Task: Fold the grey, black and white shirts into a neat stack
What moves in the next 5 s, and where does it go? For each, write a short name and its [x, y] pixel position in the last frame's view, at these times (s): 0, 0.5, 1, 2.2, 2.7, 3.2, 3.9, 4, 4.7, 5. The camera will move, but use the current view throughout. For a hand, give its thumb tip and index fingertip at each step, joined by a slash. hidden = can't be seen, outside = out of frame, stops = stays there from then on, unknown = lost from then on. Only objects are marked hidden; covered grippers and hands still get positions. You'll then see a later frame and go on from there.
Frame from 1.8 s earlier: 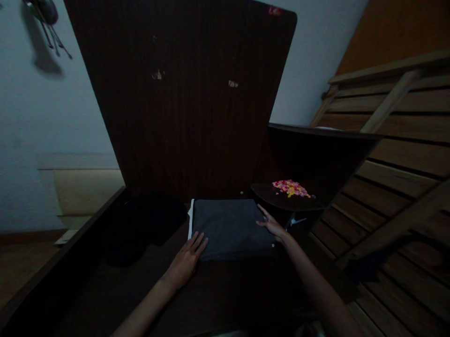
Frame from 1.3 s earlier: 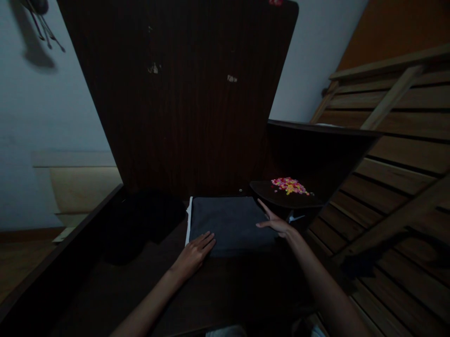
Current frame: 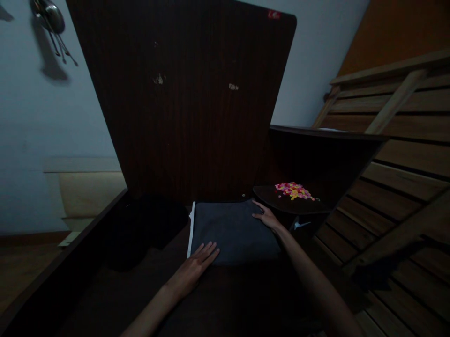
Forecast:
left hand: [197, 266]/[221, 251] [203, 246]/[202, 230] unknown
right hand: [252, 215]/[251, 201] [255, 220]/[255, 209] [255, 222]/[261, 215] [253, 220]/[260, 212] [253, 219]/[257, 219] [256, 219]/[260, 212] [254, 217]/[256, 210] [255, 217]/[257, 207] [256, 224]/[254, 208] [257, 228]/[252, 217]

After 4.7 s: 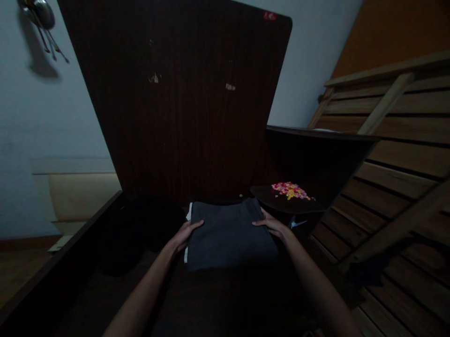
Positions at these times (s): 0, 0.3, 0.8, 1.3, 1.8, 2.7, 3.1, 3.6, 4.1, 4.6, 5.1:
grey shirt: [229, 234] [230, 235] [224, 223] [226, 223] [224, 223] [223, 225] [223, 224] [224, 223] [218, 224] stops
left hand: [204, 221]/[205, 221] [203, 230]/[202, 215] [200, 218]/[197, 215] [200, 229]/[191, 214] [196, 226]/[186, 209] [194, 210]/[188, 204] [192, 212]/[190, 212] [201, 218]/[198, 212] [190, 219]/[187, 215] [230, 240]/[224, 220] [244, 240]/[245, 232]
right hand: [254, 224]/[251, 208] [255, 228]/[250, 217] [249, 215]/[249, 210] [251, 217]/[249, 208] [249, 214]/[250, 209] [247, 215]/[249, 209] [245, 217]/[250, 216] [246, 217]/[250, 211] [241, 217]/[242, 205] [245, 216]/[241, 203] [241, 213]/[238, 203]

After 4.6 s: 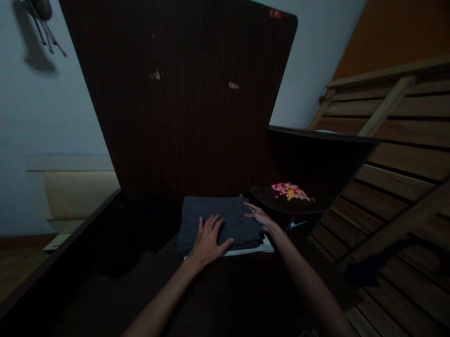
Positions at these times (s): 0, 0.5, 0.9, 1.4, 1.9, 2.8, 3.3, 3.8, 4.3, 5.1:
left hand: [230, 241]/[224, 220] [244, 241]/[245, 233] [243, 233]/[246, 224] [245, 240]/[248, 230] [251, 238]/[251, 226] [242, 239]/[249, 227] [229, 245]/[235, 231] [197, 250]/[209, 235] [200, 232]/[200, 221] [196, 214]/[196, 216]
right hand: [245, 216]/[241, 203] [241, 214]/[238, 203] [242, 208]/[238, 197] [244, 215]/[242, 201] [247, 220]/[242, 211] [245, 208]/[242, 196] [246, 213]/[242, 203] [247, 211]/[243, 200] [247, 212]/[243, 201] [246, 216]/[252, 217]

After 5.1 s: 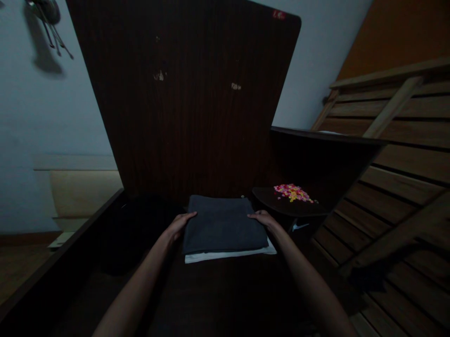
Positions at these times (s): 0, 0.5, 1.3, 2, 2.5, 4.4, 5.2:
grey shirt: [224, 224] [225, 225] [229, 224] [228, 226] [227, 226] [243, 237] [243, 237]
black shirt with pink print: [139, 230] [139, 230] [139, 230] [139, 230] [139, 230] [148, 226] [205, 211]
left hand: [198, 214]/[198, 216] [196, 215]/[200, 218] [204, 229]/[203, 221] [199, 227]/[191, 213] [217, 229]/[215, 217] [190, 205]/[194, 204] [141, 232]/[151, 213]
right hand: [247, 216]/[253, 218] [247, 212]/[248, 214] [253, 213]/[251, 207] [255, 218]/[253, 204] [253, 217]/[247, 201] [184, 222]/[184, 214] unknown

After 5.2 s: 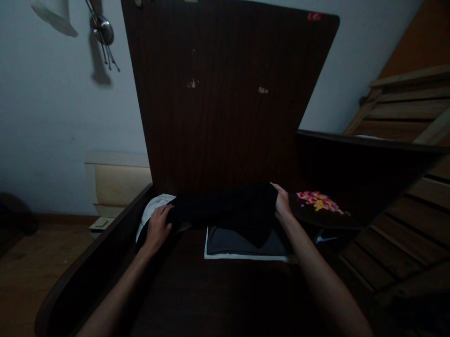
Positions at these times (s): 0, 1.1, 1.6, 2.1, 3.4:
black shirt with pink print: [224, 211] [221, 220] [226, 225] [233, 213] [215, 214]
left hand: [167, 223]/[176, 207] [203, 204]/[203, 187] [214, 219]/[208, 193] [240, 241]/[232, 204] [183, 193]/[195, 201]

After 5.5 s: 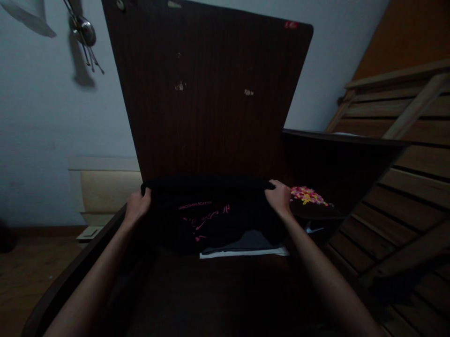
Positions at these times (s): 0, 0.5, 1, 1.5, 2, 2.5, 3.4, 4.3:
black shirt with pink print: [205, 213] [209, 224] [205, 218] [208, 241] [210, 246] [206, 243] [207, 241] [208, 240]
right hand: [267, 188]/[263, 185] [237, 215]/[238, 204] [242, 210]/[238, 196] [252, 202]/[251, 204] [261, 207]/[263, 210] [243, 211]/[242, 211] [234, 201]/[232, 198] [232, 195]/[232, 197]

